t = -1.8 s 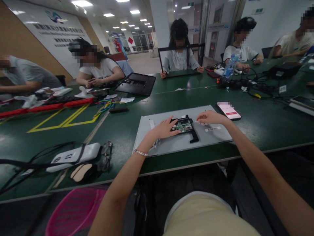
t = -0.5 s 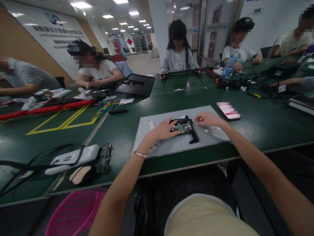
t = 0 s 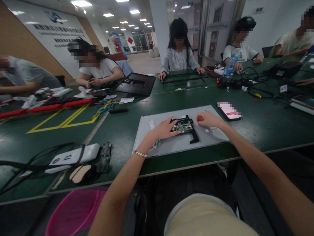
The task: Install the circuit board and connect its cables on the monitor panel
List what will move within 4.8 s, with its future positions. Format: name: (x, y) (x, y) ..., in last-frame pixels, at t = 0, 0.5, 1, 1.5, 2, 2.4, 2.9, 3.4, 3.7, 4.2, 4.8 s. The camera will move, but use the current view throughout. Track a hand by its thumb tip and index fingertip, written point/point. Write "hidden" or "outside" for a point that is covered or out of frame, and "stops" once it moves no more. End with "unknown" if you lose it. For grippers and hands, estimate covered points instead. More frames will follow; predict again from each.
white flat ribbon cable: (199, 122) (197, 121) (197, 122) (198, 122) (197, 122) (197, 122) (197, 123) (195, 125) (194, 125) (195, 126) (195, 127)
right hand: (199, 123)/(198, 123) (198, 124)/(195, 123) (198, 124)/(193, 121) (198, 124)/(197, 125) (198, 124)/(195, 123) (198, 125)/(196, 124) (198, 125)/(195, 123) (194, 125)/(192, 125) (195, 124)/(191, 123) (194, 127)/(193, 127) (195, 128)/(194, 128)

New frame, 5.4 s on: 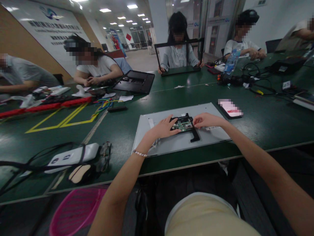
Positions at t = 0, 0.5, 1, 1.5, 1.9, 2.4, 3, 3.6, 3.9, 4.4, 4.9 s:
right hand: (196, 127)/(194, 127) (198, 128)/(196, 127) (196, 125)/(196, 124) (197, 128)/(196, 127) (197, 120)/(196, 118) (195, 127)/(192, 125) stops

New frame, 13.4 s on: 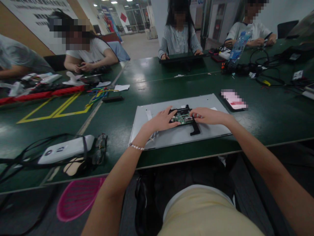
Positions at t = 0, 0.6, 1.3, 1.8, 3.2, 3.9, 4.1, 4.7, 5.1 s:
short white tape strip: hidden hidden hidden hidden hidden hidden hidden (202, 109) (183, 107)
right hand: (196, 120)/(191, 119) (196, 120)/(190, 119) (196, 120)/(190, 120) (196, 120)/(191, 119) (196, 120)/(191, 119) (199, 122)/(192, 119) (199, 121)/(194, 119) (202, 111)/(200, 108) (185, 110)/(180, 106)

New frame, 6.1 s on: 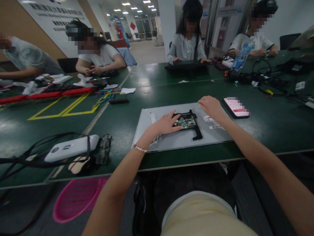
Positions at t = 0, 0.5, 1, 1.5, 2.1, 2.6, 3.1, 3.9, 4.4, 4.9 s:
long white tape strip: (153, 117) (153, 117) (153, 117) (153, 117) (157, 123) (151, 118) (151, 119) (148, 116) stops
left hand: (183, 128)/(180, 115) (183, 128)/(180, 115) (177, 120)/(176, 109) (159, 120)/(159, 113) (153, 120)/(156, 120) (145, 113)/(150, 113) (154, 108)/(152, 102) (177, 122)/(178, 112) (180, 128)/(182, 116) (180, 128)/(182, 116)
right hand: (201, 104)/(197, 105) (197, 108)/(193, 105) (187, 118)/(182, 113) (188, 118)/(183, 116) (188, 118)/(183, 116) (187, 118)/(183, 116) (197, 109)/(193, 104) (198, 108)/(196, 107) (198, 110)/(195, 110) (198, 112)/(195, 110)

